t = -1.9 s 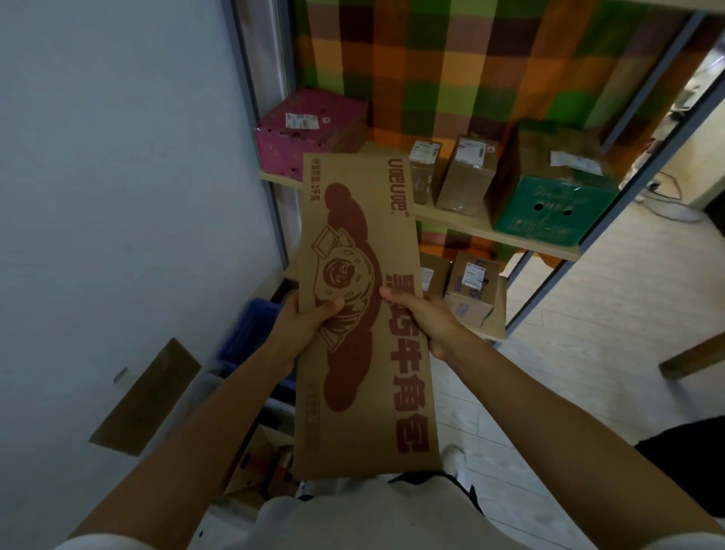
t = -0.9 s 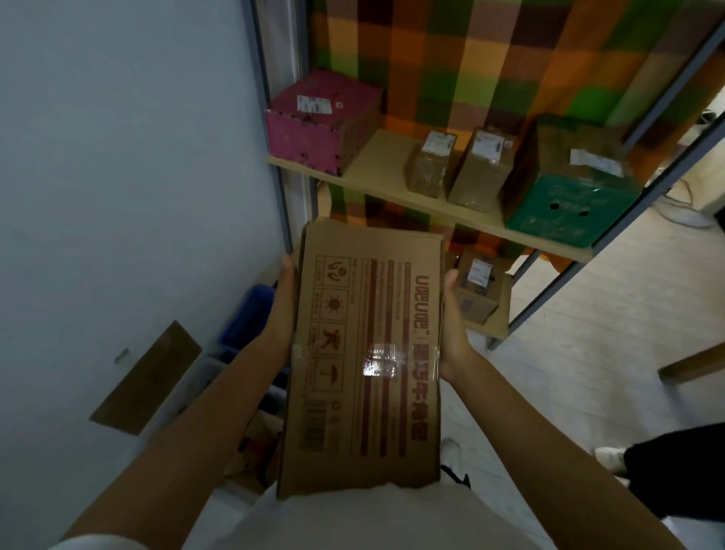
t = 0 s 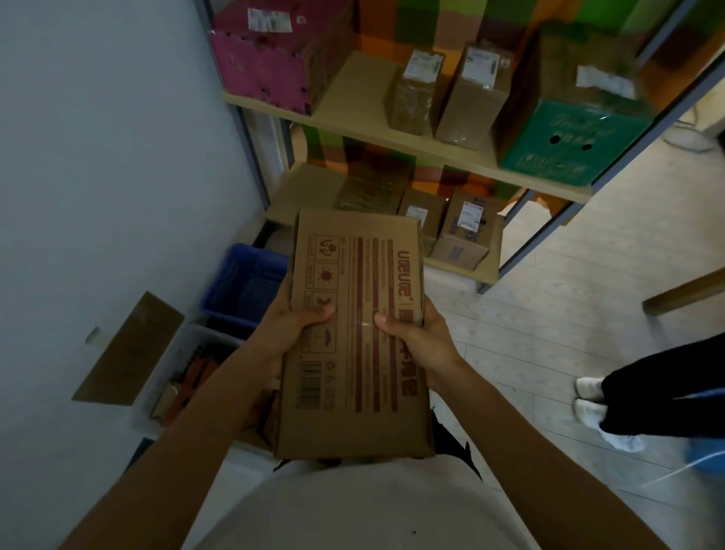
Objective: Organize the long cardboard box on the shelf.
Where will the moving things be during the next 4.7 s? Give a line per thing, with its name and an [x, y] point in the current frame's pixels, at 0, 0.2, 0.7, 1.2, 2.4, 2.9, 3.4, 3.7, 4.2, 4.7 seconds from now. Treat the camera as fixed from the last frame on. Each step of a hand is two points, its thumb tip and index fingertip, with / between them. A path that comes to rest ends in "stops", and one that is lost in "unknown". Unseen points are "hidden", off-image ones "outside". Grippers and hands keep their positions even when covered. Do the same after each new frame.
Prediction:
long brown cardboard box with red print: [356, 335] [371, 296] [434, 232] [465, 212] [454, 203] [463, 215] [447, 211] [451, 198] [440, 154] [393, 133]
left hand: [332, 310]/[321, 271] [347, 271]/[334, 240] [416, 198]/[396, 178] [450, 172]/[427, 171] [430, 170]/[412, 174] [391, 141]/[411, 160] [432, 178]/[393, 156] [459, 183]/[409, 175] [445, 165]/[397, 129] [373, 103]/[339, 97]
right hand: [374, 319]/[389, 292] [388, 278]/[399, 255] [443, 202]/[447, 188] [477, 183]/[473, 175] [549, 140]/[497, 164] [487, 219]/[477, 196] [470, 150]/[462, 126] [482, 159]/[459, 139] [464, 140]/[444, 125] [398, 88]/[398, 87]

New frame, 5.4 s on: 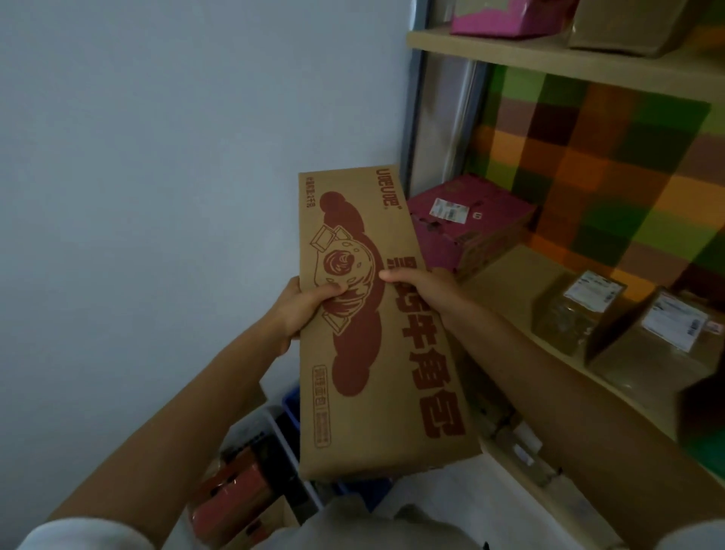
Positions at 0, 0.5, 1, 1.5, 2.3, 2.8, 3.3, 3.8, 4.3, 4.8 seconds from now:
long brown cardboard box with red print: [374, 318] [421, 317] [471, 420] [496, 443] [473, 405] [447, 391] [468, 400] [466, 415] [493, 429] [489, 409]
left hand: [351, 285]/[343, 282] [360, 283]/[388, 294] [379, 331]/[426, 347] [455, 377]/[430, 386] [445, 363]/[418, 366] [415, 366]/[395, 374] [457, 406]/[441, 405] [390, 377]/[387, 380] [465, 396]/[380, 362] [487, 408]/[414, 373]
right hand: [378, 273]/[393, 270] [465, 264]/[454, 275] [500, 297]/[483, 320] [497, 334]/[474, 361] [489, 379]/[478, 374] [498, 374]/[474, 387] [475, 388]/[475, 386] [502, 426]/[494, 389] [498, 347]/[485, 327] [499, 386]/[486, 359]

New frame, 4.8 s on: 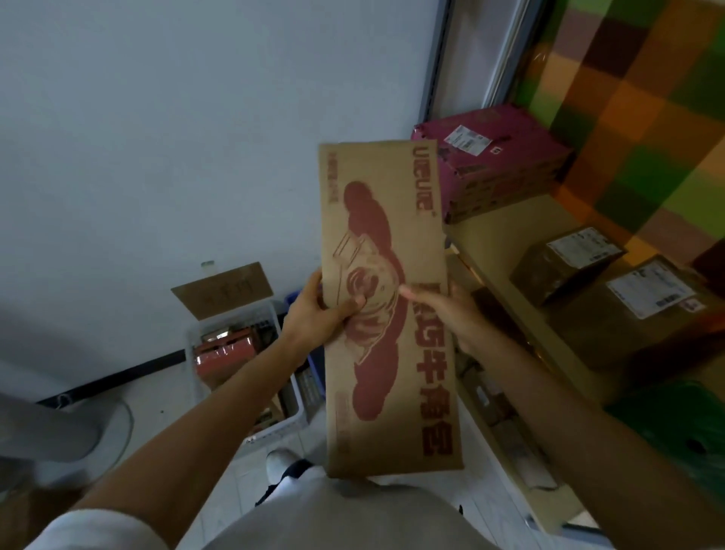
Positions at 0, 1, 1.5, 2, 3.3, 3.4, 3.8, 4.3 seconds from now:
long brown cardboard box with red print: [389, 306] [372, 290] [374, 305] [399, 312] [355, 245] [348, 220] [332, 257] [342, 275]
left hand: [371, 296]/[337, 264] [351, 288]/[340, 268] [350, 298]/[341, 284] [298, 217]/[350, 236] [286, 178]/[311, 194] [253, 159]/[294, 180] [261, 210]/[272, 206] [311, 270]/[302, 257]
right hand: [401, 288]/[411, 271] [385, 285]/[393, 261] [384, 312]/[398, 285] [482, 209]/[433, 224] [383, 165]/[376, 189] [434, 109]/[392, 152] [391, 205]/[394, 214] [362, 280]/[378, 254]

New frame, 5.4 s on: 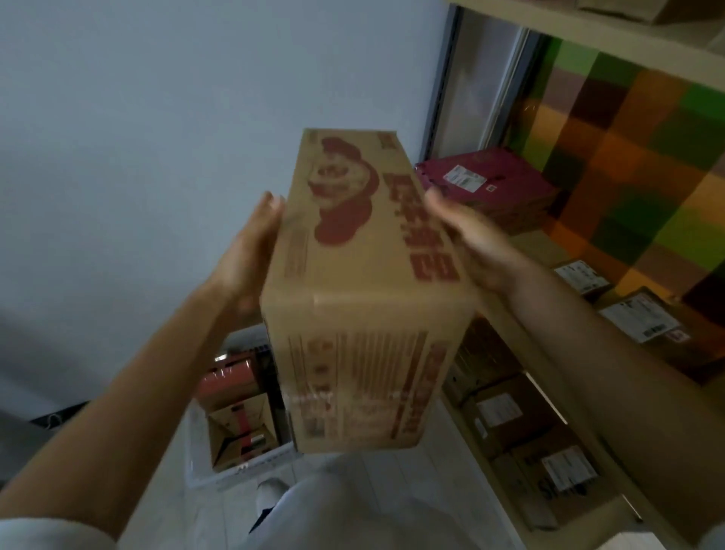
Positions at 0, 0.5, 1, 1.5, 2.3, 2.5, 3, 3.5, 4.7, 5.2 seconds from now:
long brown cardboard box with red print: [362, 289] [361, 274] [357, 292] [367, 292] [364, 301] [365, 320] [373, 345] [365, 329] [374, 308] [377, 320]
left hand: [292, 207]/[319, 213] [289, 216]/[323, 233] [327, 280]/[324, 275] [336, 287]/[333, 268] [338, 248]/[319, 227] [342, 285]/[328, 269] [336, 291]/[330, 289] [307, 278]/[326, 285] [304, 290]/[292, 280] [291, 289]/[284, 280]
right hand: [417, 195]/[402, 215] [426, 220]/[395, 231] [375, 275]/[376, 270] [386, 282]/[385, 274] [385, 257]/[403, 234] [379, 258]/[394, 243] [405, 285]/[401, 287] [451, 291]/[436, 307] [495, 251]/[480, 261] [480, 253]/[461, 274]

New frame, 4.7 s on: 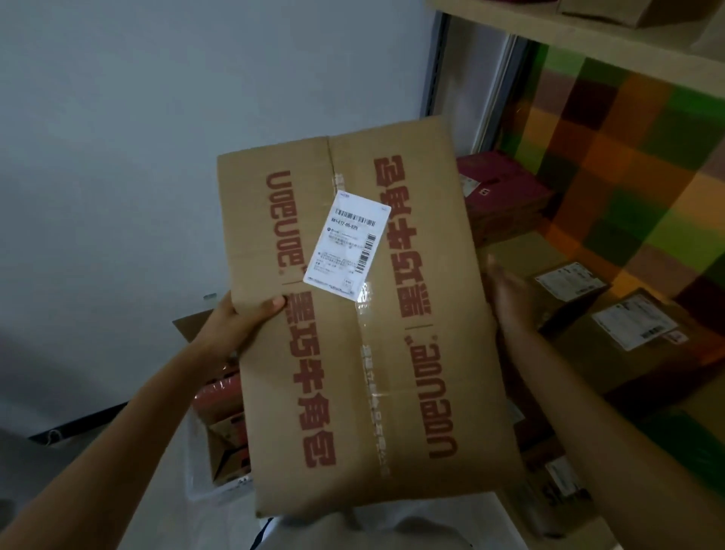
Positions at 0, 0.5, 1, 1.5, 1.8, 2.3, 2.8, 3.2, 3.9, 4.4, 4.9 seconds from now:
long brown cardboard box with red print: [365, 318] [368, 330] [379, 376] [352, 353] [348, 339] [365, 339] [352, 353] [357, 358] [348, 346] [362, 320] [349, 322]
left hand: [292, 303]/[282, 291] [280, 301]/[274, 291] [323, 291]/[343, 322] [271, 282]/[301, 295] [252, 270]/[282, 282] [294, 298]/[289, 303] [267, 320]/[275, 328] [300, 288]/[324, 318] [288, 308]/[307, 326] [253, 286]/[259, 266] [270, 309]/[266, 309]
right hand: [486, 257]/[472, 267] [470, 259]/[452, 281] [376, 305]/[385, 306] [409, 270]/[405, 287] [441, 296]/[434, 311] [422, 284]/[435, 285] [471, 267]/[443, 296] [383, 289]/[382, 290] [389, 278]/[381, 271] [447, 293]/[441, 303] [458, 263]/[443, 280]

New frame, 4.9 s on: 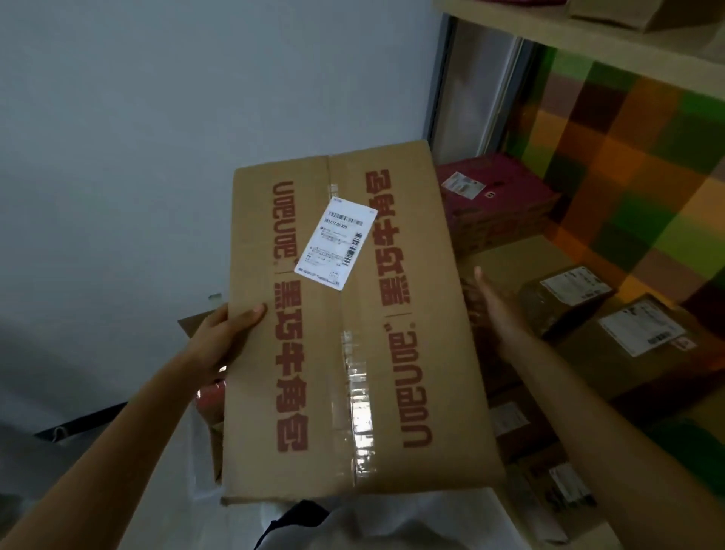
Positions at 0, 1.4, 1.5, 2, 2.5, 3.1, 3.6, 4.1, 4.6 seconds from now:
long brown cardboard box with red print: [353, 323] [351, 336] [355, 335] [371, 346] [365, 340] [362, 319] [325, 329] [346, 306] [363, 331]
left hand: [275, 310]/[271, 309] [273, 299]/[297, 309] [276, 299]/[292, 306] [295, 323]/[295, 322] [269, 325]/[280, 332] [300, 280]/[323, 316] [303, 310]/[303, 311] [256, 296]/[246, 281] [303, 337]/[286, 319]
right hand: [463, 265]/[448, 282] [434, 281]/[438, 292] [434, 298]/[434, 311] [416, 326]/[443, 308] [465, 288]/[443, 306] [389, 280]/[388, 285] [362, 271]/[362, 281] [420, 306]/[424, 319] [423, 325]/[442, 322]

